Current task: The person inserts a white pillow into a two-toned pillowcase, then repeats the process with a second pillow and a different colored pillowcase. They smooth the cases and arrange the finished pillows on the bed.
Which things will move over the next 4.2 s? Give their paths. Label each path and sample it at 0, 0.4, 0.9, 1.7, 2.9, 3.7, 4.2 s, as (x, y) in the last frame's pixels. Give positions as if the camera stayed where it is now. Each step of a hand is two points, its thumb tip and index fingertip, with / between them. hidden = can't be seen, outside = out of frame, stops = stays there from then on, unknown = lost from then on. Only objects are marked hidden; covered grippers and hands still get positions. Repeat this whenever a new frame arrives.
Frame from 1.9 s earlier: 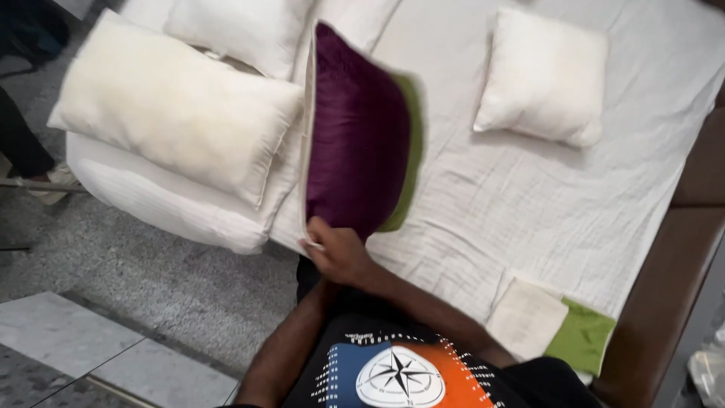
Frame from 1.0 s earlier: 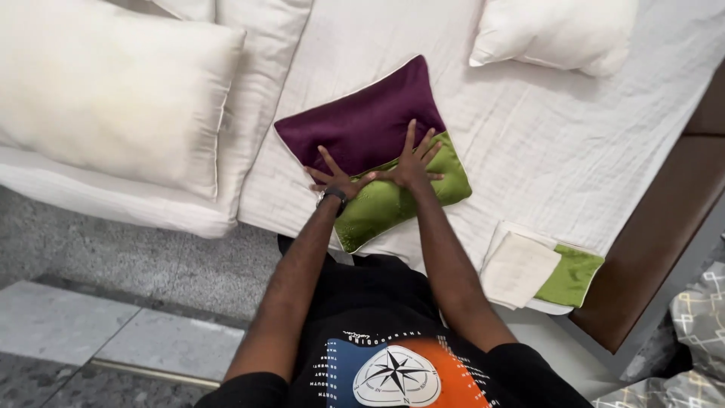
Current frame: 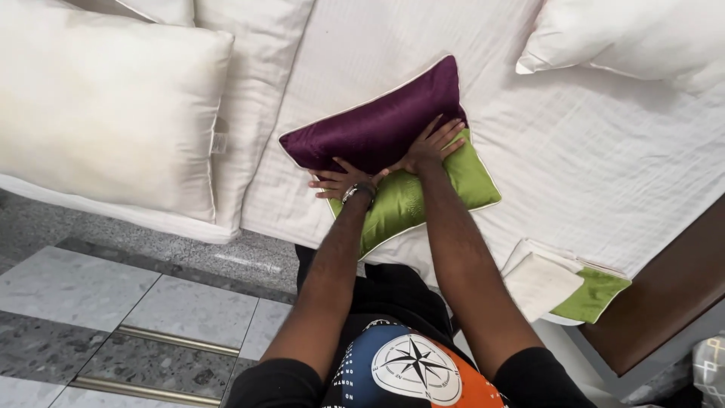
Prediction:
purple and green cushion: (393, 155) (396, 142) (409, 185) (401, 270) (417, 209) stops
red, green and cream pillowcase: (591, 295) (591, 295) (591, 295) (591, 295) (591, 295) (605, 208) (445, 217)
left hand: (386, 170)/(330, 155) (394, 158)/(331, 133) (383, 234)/(373, 225) (320, 270)/(318, 247) (422, 296)/(414, 264) (460, 291)/(456, 259) (421, 232)/(421, 231)
right hand: (385, 166)/(442, 115) (392, 152)/(453, 94) (460, 187)/(484, 183) (428, 299)/(426, 301) (559, 320)/(581, 341) (576, 266)/(578, 261) (687, 117)/outside

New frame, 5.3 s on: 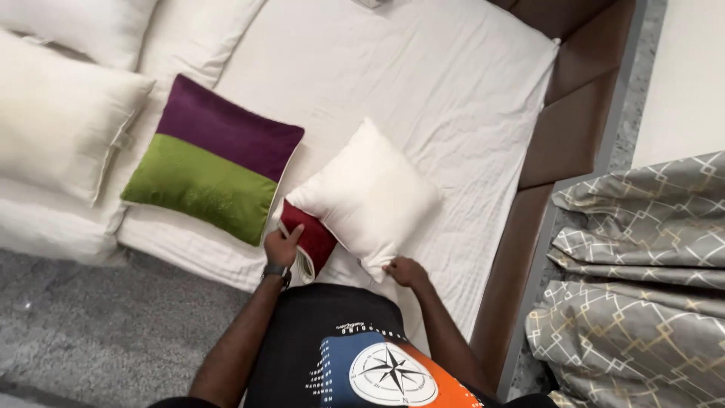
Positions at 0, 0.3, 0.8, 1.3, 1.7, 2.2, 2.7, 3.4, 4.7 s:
small white pillow: (365, 198) (374, 178) stops
red, green and cream pillowcase: (308, 238) (333, 215) (327, 229) (289, 174) (320, 238) (344, 231) (351, 199) (350, 191) (301, 232)
left hand: (302, 226)/(297, 230) (338, 228)/(331, 223) (288, 219)/(282, 205) (237, 231)/(216, 215) (265, 278)/(256, 263) (303, 250)/(300, 254) (286, 202)/(295, 198) (310, 213)/(313, 212) (248, 216)/(245, 213)
right hand: (382, 264)/(394, 271) (351, 232)/(350, 213) (347, 220)/(345, 222) (370, 190)/(358, 200) (376, 253)/(383, 262) (390, 233)/(388, 235) (413, 226)/(417, 239) (328, 253)/(330, 232) (359, 229)/(362, 230)

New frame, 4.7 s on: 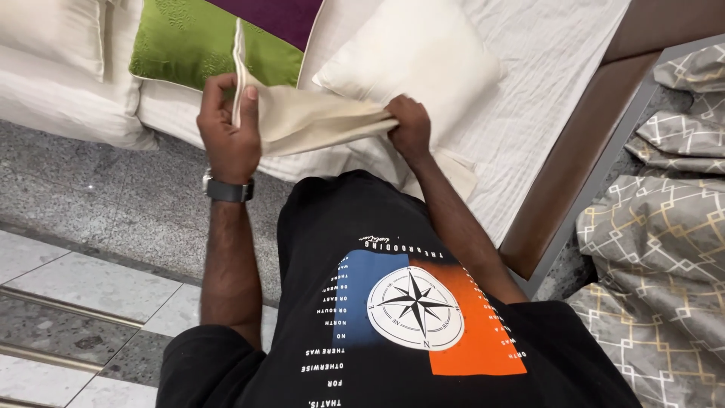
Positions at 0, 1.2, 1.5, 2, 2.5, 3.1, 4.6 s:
red, green and cream pillowcase: (312, 116) (315, 85) (303, 76) (335, 125) (271, 10) (271, 10) (286, 77)
left hand: (247, 89)/(243, 84) (369, 102)/(358, 110) (229, 73)/(245, 84) (258, 86)/(249, 78) (260, 104)/(219, 92) (273, 59)/(256, 32) (292, 122)/(291, 122)
right hand: (379, 115)/(383, 118) (365, 106)/(364, 110) (412, 93)/(419, 98) (442, 111)/(452, 114) (406, 97)/(425, 58) (403, 116)/(439, 83) (391, 114)/(422, 80)

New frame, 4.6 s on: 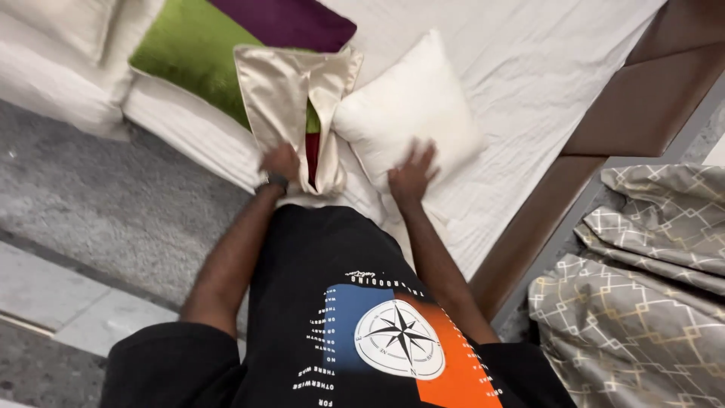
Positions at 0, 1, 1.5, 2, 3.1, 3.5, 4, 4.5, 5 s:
small white pillow: (410, 116) (410, 116) (477, 148) (392, 343) (428, 276) (392, 297) (408, 301) (380, 247) (403, 221)
red, green and cream pillowcase: (300, 113) (338, 153) (310, 147) (292, 170) (352, 206) (315, 177) (363, 206) (340, 159) (338, 166)
left hand: (299, 155)/(298, 155) (320, 144)/(325, 122) (288, 148)/(285, 143) (292, 137)/(287, 151) (352, 189)/(354, 185) (334, 180)/(333, 181) (392, 247)/(388, 240) (365, 208)/(361, 201) (371, 231)/(366, 211)
right hand: (393, 165)/(426, 141) (395, 142)/(395, 136) (387, 155)/(397, 153) (470, 296)/(477, 275) (471, 248)/(466, 262) (450, 267)/(464, 282) (400, 243)/(415, 245) (380, 235)/(371, 219) (360, 196)/(366, 177)

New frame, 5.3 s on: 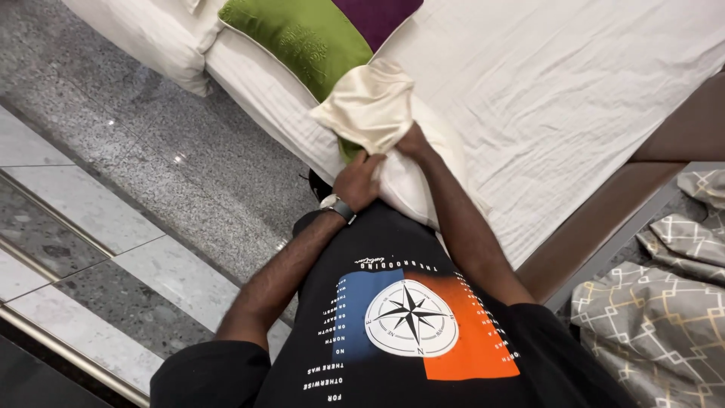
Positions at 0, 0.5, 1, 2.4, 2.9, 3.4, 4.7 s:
small white pillow: (417, 170) (399, 158) (405, 154) (385, 156) (362, 146) (365, 169) (361, 148)
red, green and cream pillowcase: (368, 108) (329, 117) (332, 119) (380, 63) (331, 15) (350, 55) (378, 61)
left hand: (375, 183)/(382, 158) (354, 179)/(331, 159) (349, 161)/(344, 145) (359, 98)/(354, 73) (322, 16)/(314, 7) (428, 111)/(426, 101) (360, 129)/(330, 94)
right hand: (378, 129)/(385, 108) (452, 129)/(449, 140) (446, 143)/(436, 128) (398, 114)/(405, 90) (429, 135)/(434, 141) (427, 130)/(414, 100) (395, 139)/(422, 113)

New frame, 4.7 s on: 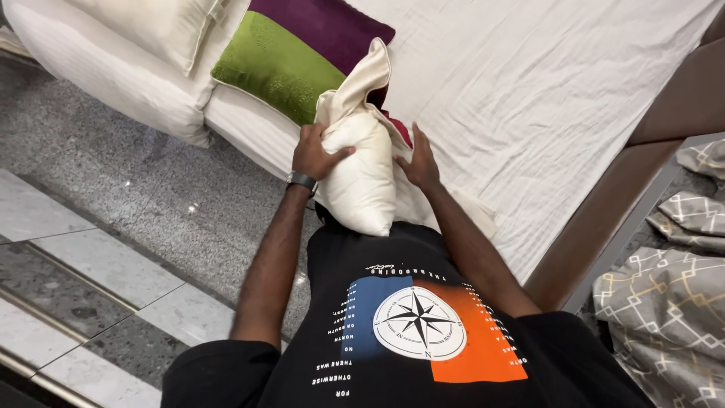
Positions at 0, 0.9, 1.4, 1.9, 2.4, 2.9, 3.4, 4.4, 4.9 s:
small white pillow: (362, 170) (374, 192) (371, 194) (383, 189) (363, 203) (374, 194) (371, 184) (379, 201) (411, 174)
red, green and cream pillowcase: (360, 91) (401, 129) (371, 128) (362, 126) (337, 154) (339, 132) (363, 120) (374, 143) (371, 126)
left hand: (357, 153)/(325, 129) (345, 144)/(347, 144) (317, 174)/(318, 151) (361, 172)/(361, 166) (319, 186)/(310, 208) (363, 168)/(334, 153) (353, 154)/(347, 142) (355, 201)/(355, 189) (381, 220)/(355, 177)
right hand: (395, 156)/(415, 126) (386, 210)/(399, 215) (429, 181)/(429, 167) (406, 147)/(407, 139) (388, 177)/(396, 168) (385, 161)/(392, 163) (360, 182)/(379, 181) (351, 173)/(357, 149) (350, 180)/(359, 147)

